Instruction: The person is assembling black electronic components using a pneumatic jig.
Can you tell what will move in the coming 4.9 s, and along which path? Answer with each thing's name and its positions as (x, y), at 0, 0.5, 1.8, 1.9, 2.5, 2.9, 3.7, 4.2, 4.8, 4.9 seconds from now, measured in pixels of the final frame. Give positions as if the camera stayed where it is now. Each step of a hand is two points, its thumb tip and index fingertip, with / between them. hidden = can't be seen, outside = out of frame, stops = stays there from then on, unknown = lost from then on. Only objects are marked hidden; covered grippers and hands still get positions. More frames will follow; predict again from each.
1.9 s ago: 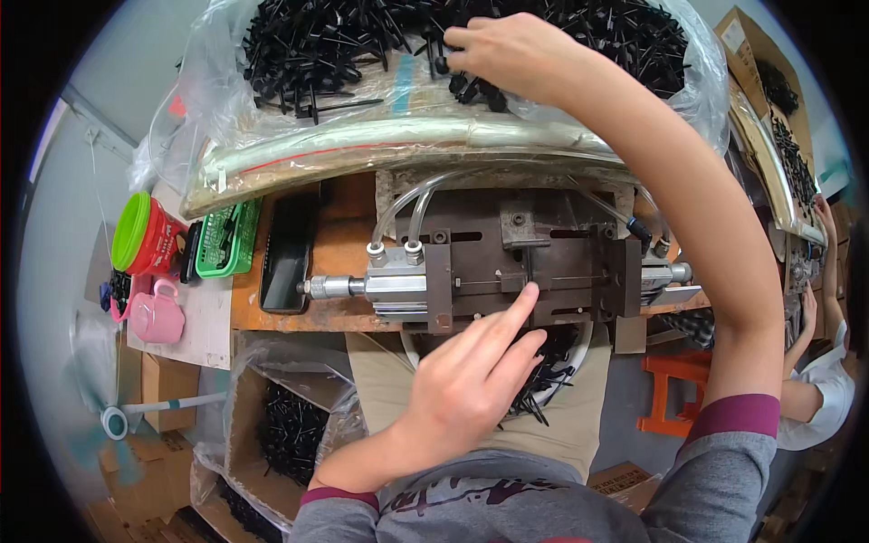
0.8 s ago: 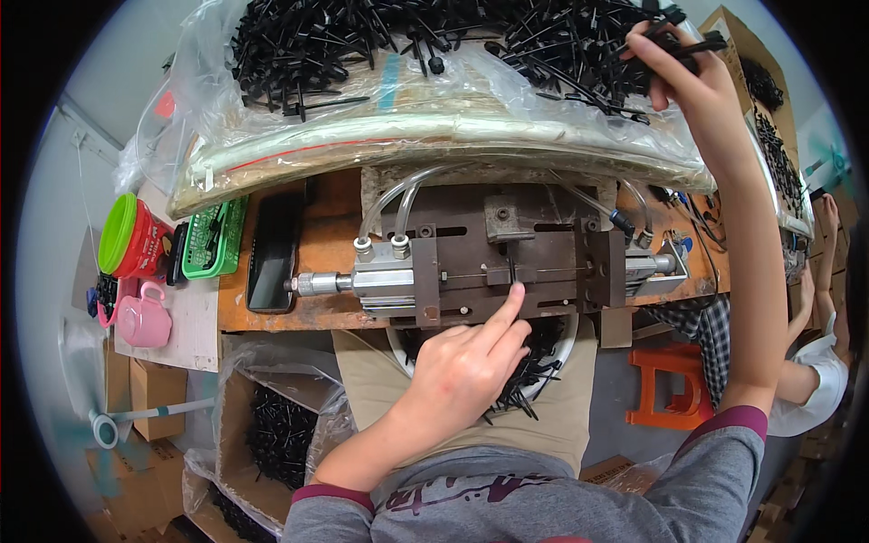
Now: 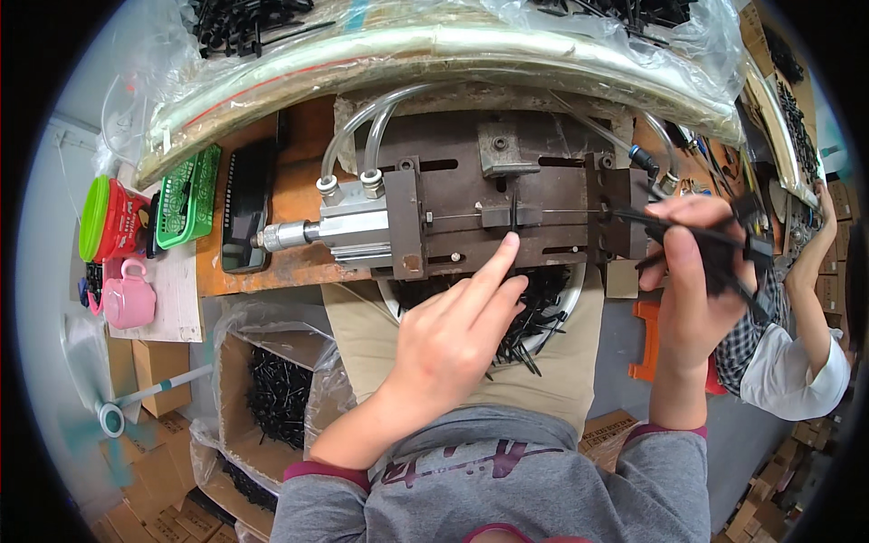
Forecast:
bunch of black plastic stems: (706, 242) (613, 306) (620, 292) (625, 290) (656, 302) (577, 330) (612, 288) (643, 288) (632, 282) (628, 282)
black plastic stem with cap: hidden hidden (553, 323) (542, 303) (512, 210) (514, 228) hidden hidden hidden hidden
black plastic stem with cap: hidden hidden hidden hidden hidden hidden (541, 288) (514, 207) (512, 229) (512, 229)
left hand: (510, 310)/(515, 282) (528, 321)/(536, 275) (549, 370)/(561, 312) (536, 354)/(545, 299) (511, 296)/(514, 269) (550, 352)/(552, 286) (540, 383)/(535, 314) (513, 295)/(518, 267) (539, 350)/(554, 306) (548, 365)/(581, 323)
right hand: (665, 234)/(670, 217) (603, 266)/(606, 247) (577, 275)/(570, 252) (594, 267)/(588, 244) (610, 295)/(663, 280) (563, 323)/(564, 290) (594, 292)/(594, 277) (629, 285)/(643, 269) (618, 276)/(631, 262) (597, 286)/(610, 270)

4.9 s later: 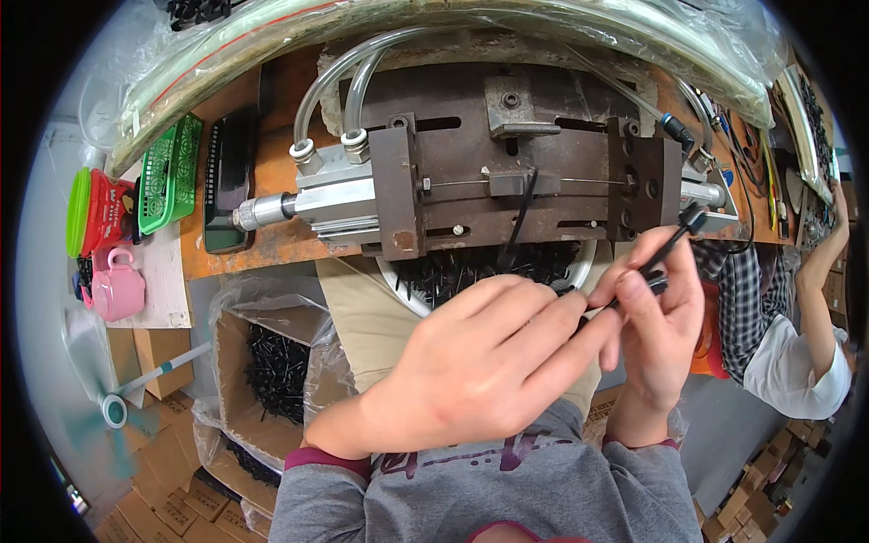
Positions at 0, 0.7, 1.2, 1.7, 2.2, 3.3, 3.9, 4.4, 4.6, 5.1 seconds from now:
bunch of black plastic stems: (654, 269) (698, 293) (673, 308) (655, 316) (629, 318) (619, 323) (639, 320) (579, 324) (585, 303) hidden
left hand: (562, 359)/(602, 314) (513, 286)/(515, 254) (514, 264)/(525, 237) (505, 268)/(524, 241) unknown
right hand: (620, 271)/(635, 253) (684, 268)/(688, 241) (654, 277)/(651, 266) (623, 283)/(632, 271) (595, 300)/(595, 274) (585, 301)/(584, 276) (608, 291)/(616, 269) (548, 305)/(554, 268) (558, 294)/(577, 264) (663, 360)/(710, 243)

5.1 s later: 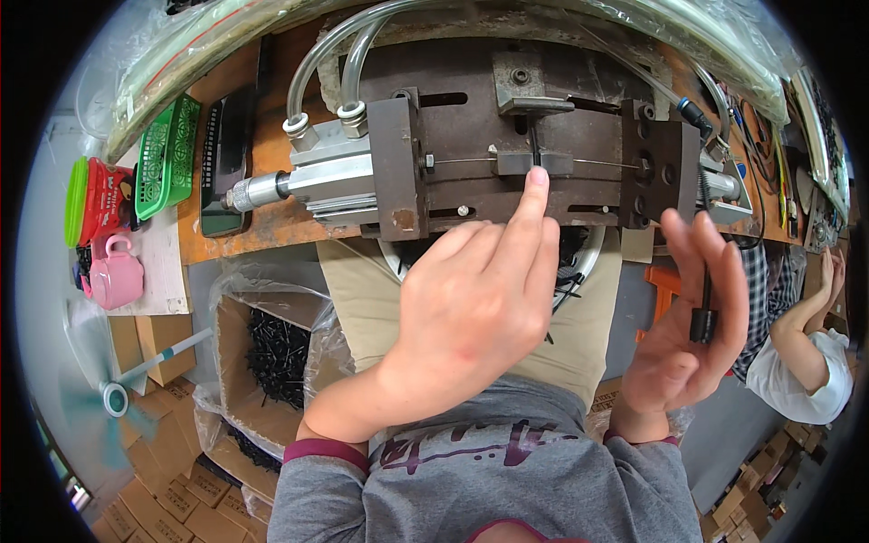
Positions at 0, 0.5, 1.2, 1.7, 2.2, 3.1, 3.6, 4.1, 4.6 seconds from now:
black plastic stem with cap: (706, 271) (624, 231) (539, 184) hidden hidden hidden hidden hidden hidden
left hand: (525, 259)/(535, 227) (524, 265)/(535, 234) (465, 306)/(493, 274) (497, 308)/(506, 236) (504, 260)/(490, 200) (452, 304)/(466, 295) unknown
right hand: (680, 357)/(730, 235) (589, 282)/(619, 255) (564, 281)/(570, 248) (517, 281)/(524, 224) (517, 243)/(531, 199) (638, 284)/(643, 267) unknown

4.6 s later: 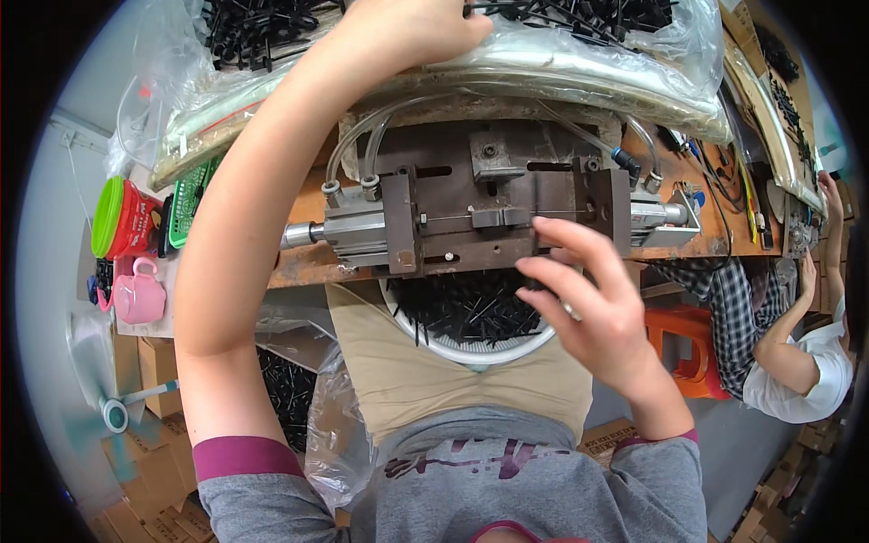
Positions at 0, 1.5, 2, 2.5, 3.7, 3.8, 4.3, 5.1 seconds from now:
black plastic stem with cap: (540, 251) (499, 202) hidden hidden hidden hidden hidden hidden
black plastic stem with cap: hidden (441, 207) (496, 217) (498, 205) hidden hidden hidden hidden
black plastic stem with cap: hidden hidden hidden hidden (563, 210) (518, 225) (499, 220) hidden
black plastic stem with cap: hidden hidden hidden hidden hidden hidden (460, 72) (499, 207)
left hand: (478, 25)/(456, 14) (448, 275)/(431, 165) (496, 300)/(494, 270) (506, 290)/(502, 269) (540, 34)/(542, 19) (538, 28)/(545, 9) (459, 152)/(464, 72) (501, 289)/(502, 268)
right hand: (530, 291)/(532, 263) (505, 286)/(511, 265) (650, 14)/outside (557, 7)/outside (561, 264)/(571, 236) (520, 293)/(528, 275) (522, 270)/(531, 237) (579, 7)/outside

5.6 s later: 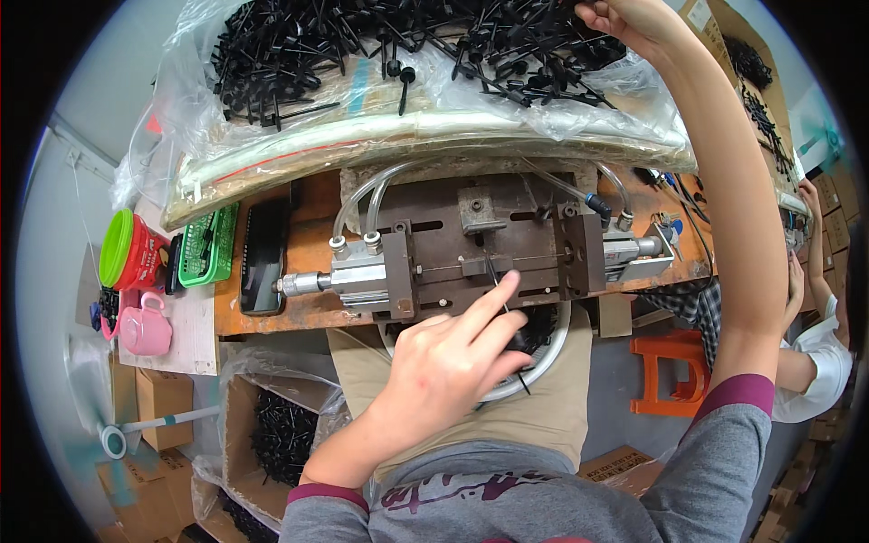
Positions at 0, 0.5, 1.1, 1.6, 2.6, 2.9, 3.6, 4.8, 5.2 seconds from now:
black plastic stem with cap: (497, 282) (565, 254) (535, 184) (484, 274) hidden hidden hidden hidden hidden
bunch of black plastic stems: hidden hidden hidden hidden (548, 270) (611, 250) (584, 276) (596, 268) (574, 294)
black plastic stem with cap: hidden hidden hidden hidden (505, 280) (489, 260) hidden hidden hidden
black plastic stem with cap: hidden hidden hidden hidden hidden hidden (534, 340) (486, 261) (487, 269)
left hand: (515, 354)/(512, 322) (539, 256)/(548, 238) (521, 208)/(528, 193) (487, 340)/(488, 313) (506, 340)/(509, 299) (492, 340)/(493, 315) (512, 392)/(528, 360) (495, 335)/(493, 312) (522, 355)/(517, 315)
right hand: outside (548, 23)/(551, 10) (566, 39)/(562, 16) (552, 38)/(549, 17) (542, 287)/(536, 258) (605, 247)/(601, 230) (602, 248)/(577, 246) (587, 273)/(581, 252) (561, 310)/(564, 295)

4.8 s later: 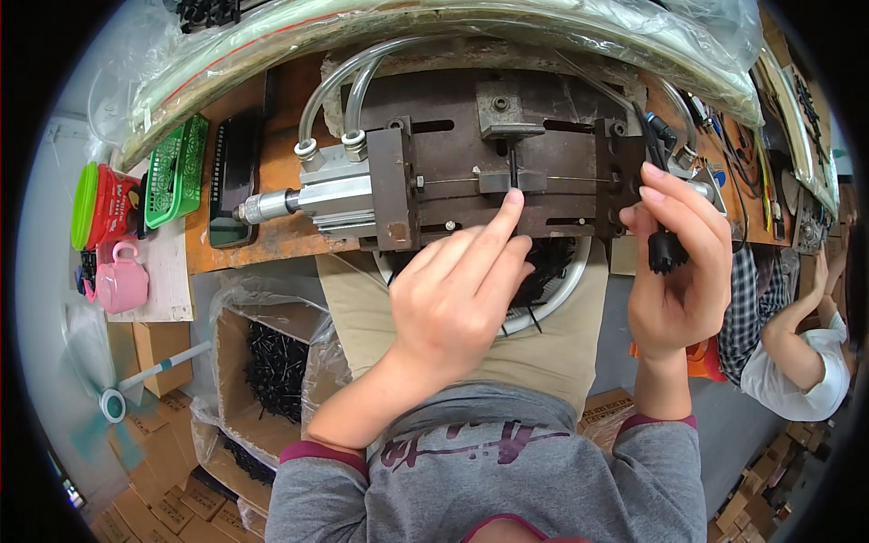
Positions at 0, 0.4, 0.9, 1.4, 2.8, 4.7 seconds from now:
bunch of black plastic stems: (661, 210) (628, 238) (658, 207) (691, 213) (645, 246) hidden
black plastic stem with cap: hidden hidden (513, 177) (516, 198) hidden hidden
left hand: (516, 272)/(517, 244) (549, 303)/(551, 254) (507, 272)/(518, 242) (236, 218)/(225, 222) (520, 279)/(519, 248) (511, 275)/(514, 247)
right hand: (644, 213)/(650, 186) (607, 255)/(619, 239) (632, 230)/(648, 198) (685, 264)/(695, 226) (621, 260)/(637, 216) outside

